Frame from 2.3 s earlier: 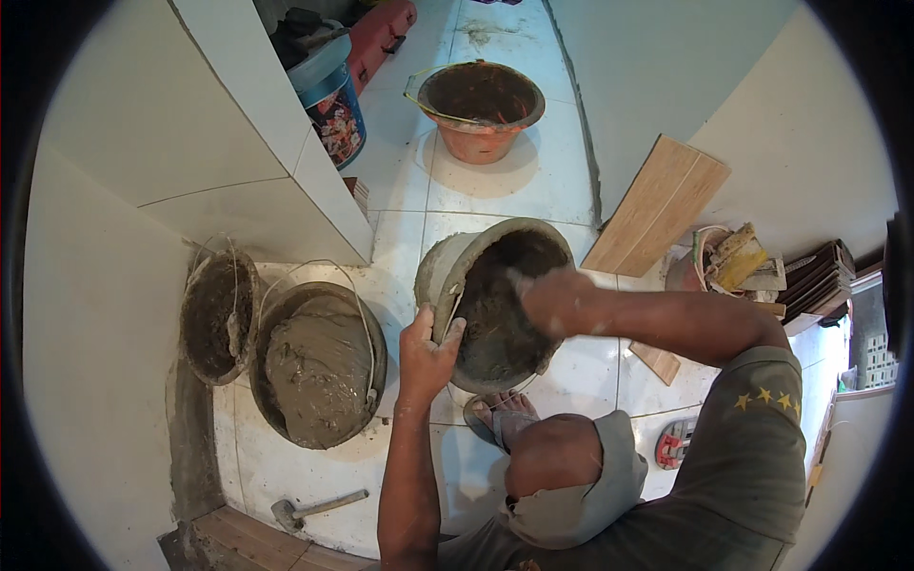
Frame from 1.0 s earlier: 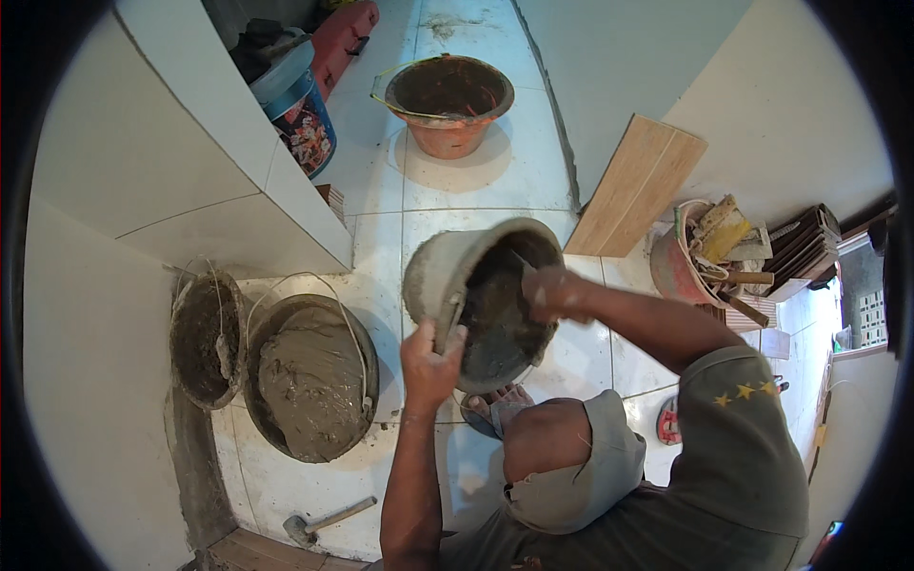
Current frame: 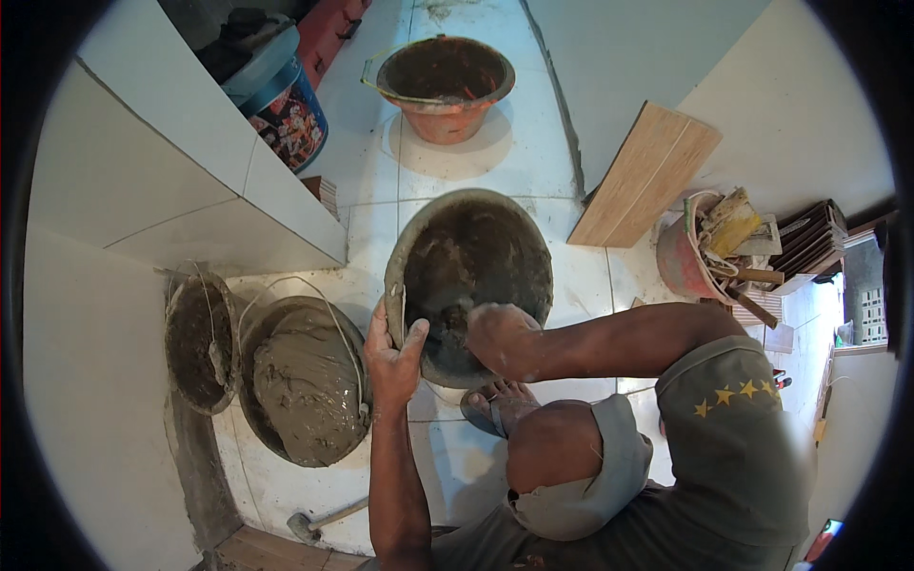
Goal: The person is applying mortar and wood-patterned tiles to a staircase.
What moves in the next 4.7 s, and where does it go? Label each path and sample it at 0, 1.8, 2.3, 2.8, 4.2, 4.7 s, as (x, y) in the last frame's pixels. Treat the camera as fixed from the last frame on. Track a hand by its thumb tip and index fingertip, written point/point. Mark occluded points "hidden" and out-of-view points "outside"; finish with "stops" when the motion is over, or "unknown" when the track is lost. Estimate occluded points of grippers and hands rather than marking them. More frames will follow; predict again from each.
metal trowel with wooden handle: (460, 317) (496, 288) (487, 265) (538, 263) (520, 349) (469, 338)
grey mortar bucket: (468, 285) (473, 296) (488, 293) (496, 300) (515, 282) (479, 281)
left hand: (424, 322)/(397, 294) (442, 292)/(428, 259) (445, 284)/(428, 255) (484, 299)/(468, 268) (494, 345)/(478, 306) (448, 348)/(419, 310)
right hand: (497, 346)/(493, 339) (519, 320)/(523, 320) (509, 296)/(511, 290) (550, 309)/(550, 301) (523, 376)/(530, 373) (483, 376)/(479, 372)

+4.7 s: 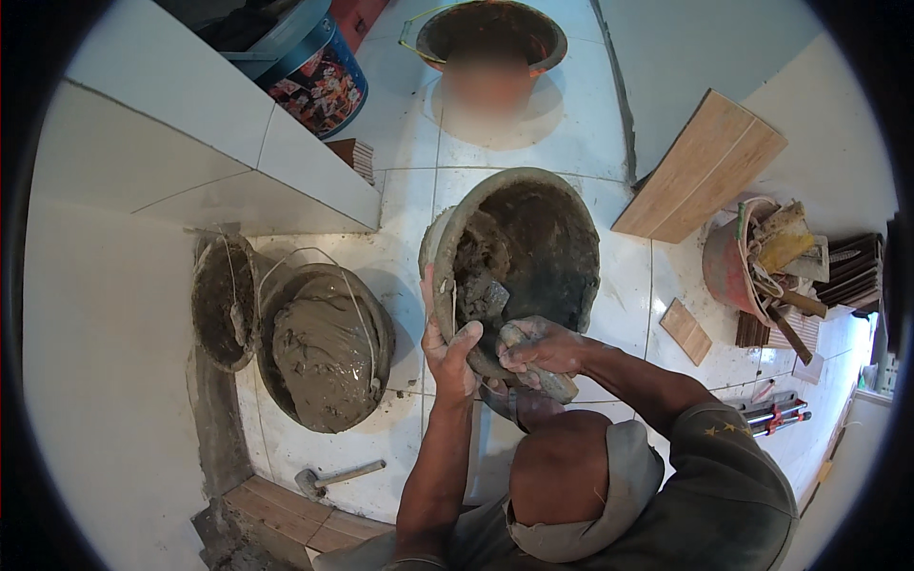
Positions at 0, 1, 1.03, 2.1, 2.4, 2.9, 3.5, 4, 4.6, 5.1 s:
metal trowel with wooden handle: (498, 320) (520, 288) (518, 284) (261, 545) (256, 548) (255, 563) (181, 429) (482, 231) (488, 296) (515, 305)
grey mortar bucket: (511, 271) (467, 260) (468, 259) hidden hidden hidden (481, 273) (481, 273) (500, 262) (525, 278)
left hand: (474, 329)/(449, 284) (423, 319)/(427, 304) (430, 325)/(435, 312) (379, 456)/(375, 431) (400, 436)/(397, 412) (398, 452)/(390, 424) (397, 518)/(387, 471) (449, 319)/(424, 296) (442, 295)/(435, 266) (476, 311)/(462, 275)
right hand: (507, 361)/(504, 356) (559, 340)/(551, 333) (566, 340)/(557, 332) (298, 549)/(283, 536) (292, 546)/(277, 538) (283, 557)/(268, 551) (283, 493)/(240, 442) (565, 261)/(560, 246) (535, 334)/(534, 323) (552, 330)/(553, 324)

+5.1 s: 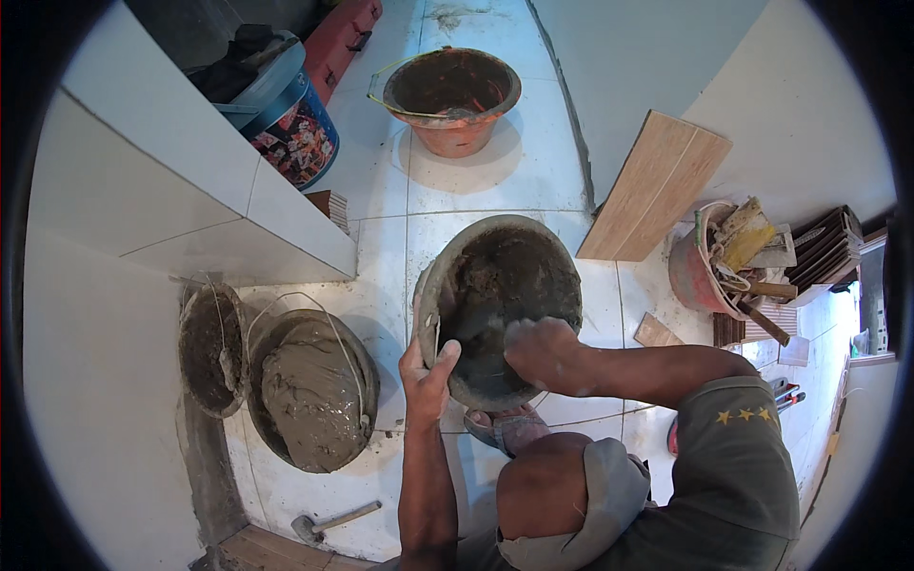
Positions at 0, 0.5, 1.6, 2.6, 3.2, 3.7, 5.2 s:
metal trowel with wooden handle: (493, 335) (486, 323) (520, 358) (462, 298) outside outside (464, 303)
grey mortar bucket: (498, 307) (477, 292) (477, 310) (411, 284) (310, 560) (310, 560) (469, 274)
left hand: (456, 343)/(440, 312) (441, 335)/(420, 301) (491, 373)/(475, 331) (394, 327)/(386, 315) (432, 343)/(445, 329) (441, 317)/(461, 312) (418, 330)/(407, 288)
right hand: (530, 355)/(531, 349) (514, 351)/(516, 346) (527, 382)/(530, 379) (499, 373)/(488, 356) outside outside (516, 339)/(515, 334)

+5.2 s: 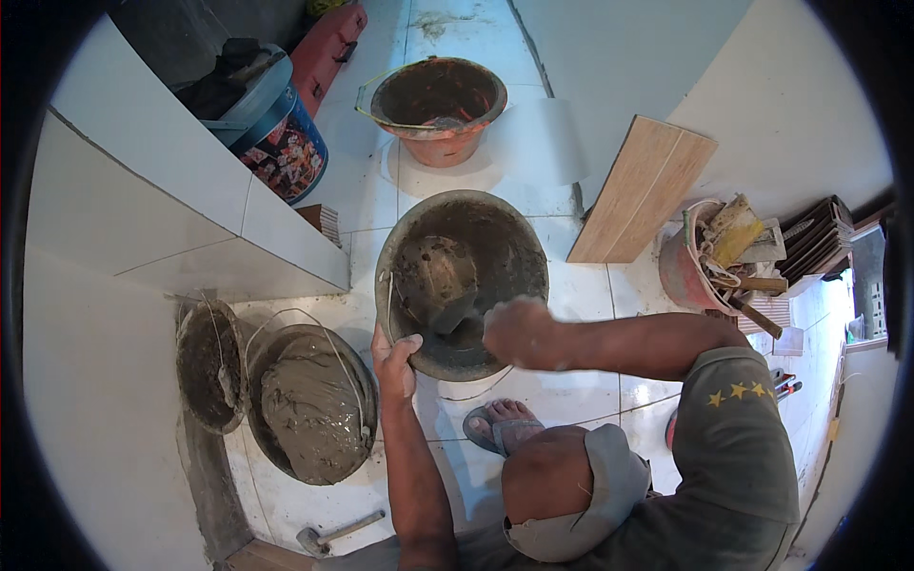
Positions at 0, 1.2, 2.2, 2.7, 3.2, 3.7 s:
metal trowel with wooden handle: (457, 311) (475, 281) (510, 353) (458, 306) (257, 381) outside
grey mortar bucket: (461, 284) (465, 281) (481, 293) (448, 273) (428, 277) (428, 277)
left hand: (413, 340)/(400, 298) (435, 335)/(410, 288) (491, 346)/(475, 301) (422, 331)/(403, 301) (471, 353)/(437, 324) (417, 527)/(398, 503)
right hand: (511, 344)/(509, 339) (505, 318)/(499, 293) (523, 369)/(522, 360) (515, 369)/(480, 345) (401, 492)/(348, 416) outside

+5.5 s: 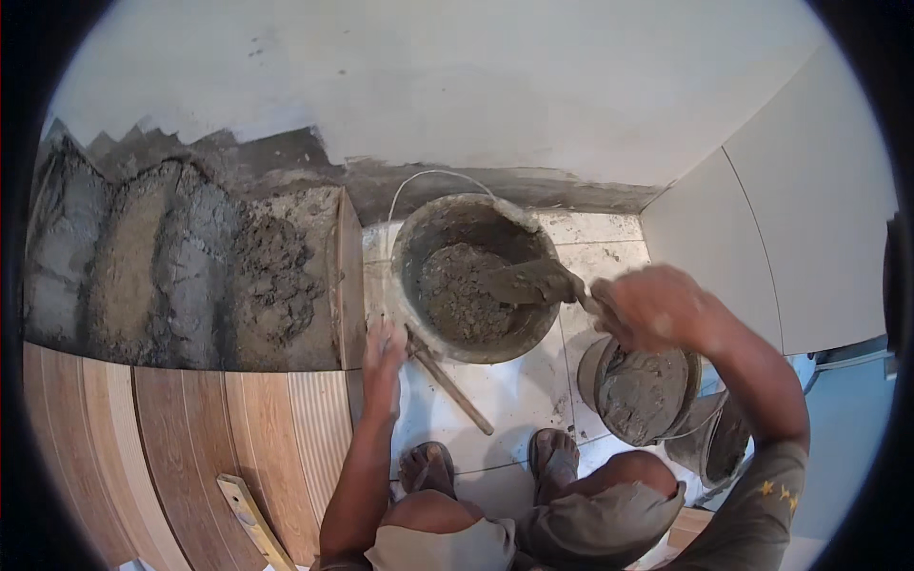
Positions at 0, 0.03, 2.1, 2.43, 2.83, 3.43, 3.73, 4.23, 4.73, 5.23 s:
metal trowel with wooden handle: (546, 284) (542, 283) (549, 324) (520, 365) (502, 366) (481, 320) (491, 293) (331, 210) (297, 205) (307, 222)
grey mortar bucket with crusted handle grip: (476, 278) (476, 278) (508, 296) (512, 302) (517, 305) (496, 284) (474, 282) (520, 263) (492, 287) (479, 295)
left hand: (394, 337)/(382, 320) (399, 322)/(388, 307) (462, 281)/(453, 264) (482, 299)/(471, 273) (478, 307)/(465, 279) (428, 284)/(433, 275) (400, 279)/(413, 277) (446, 286)/(447, 278) (436, 276)/(432, 272) (434, 269)/(433, 270)
right hand: (612, 331)/(617, 319) (600, 324)/(607, 315) (567, 371)/(561, 366) (513, 387)/(521, 391) (493, 390)/(502, 393) (469, 349)/(473, 352) (496, 343)/(499, 341) (354, 279)/(359, 260) (330, 238)/(337, 210) (322, 215)/(359, 239)

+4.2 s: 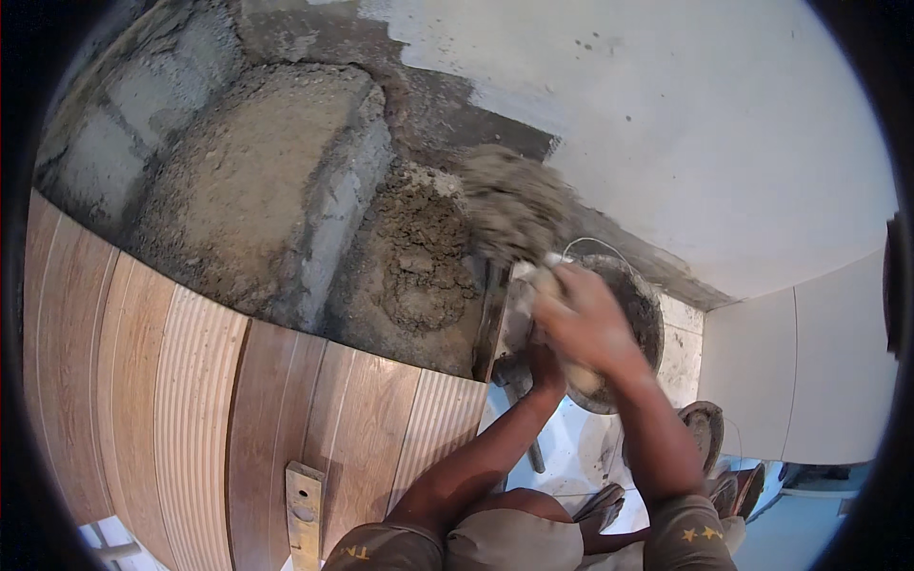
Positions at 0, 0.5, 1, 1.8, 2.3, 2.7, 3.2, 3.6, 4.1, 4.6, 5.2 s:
metal trowel with wooden handle: (523, 228) (456, 197) (466, 221) (418, 192) (450, 197) (435, 259) (584, 269) (645, 336) (636, 377) (574, 427) (572, 409)
grey mortar bucket with crusted handle grip: (617, 325) (595, 341) (587, 346) (588, 346) (585, 334) (585, 342) (593, 350) (617, 354) (616, 376) (620, 377) (609, 352)
left hand: (550, 326)/(543, 316) (552, 316)/(539, 308) (561, 312)/(547, 309) (571, 308)/(548, 304) (567, 311)/(540, 305) (564, 309)/(540, 297) (561, 313)/(550, 299) (591, 337)/(589, 311) (597, 375)/(604, 336) (603, 377)/(607, 340) (580, 340)/(574, 312)
right hand: (531, 308)/(531, 289) (489, 249)/(499, 222) (495, 224)/(516, 262) (439, 197)/(469, 230) (475, 194)/(503, 228) (472, 257)/(508, 263) (622, 319)/(635, 327) (663, 383)/(665, 371) (628, 423)/(629, 423) (561, 445)/(568, 447) (565, 426)/(569, 421)

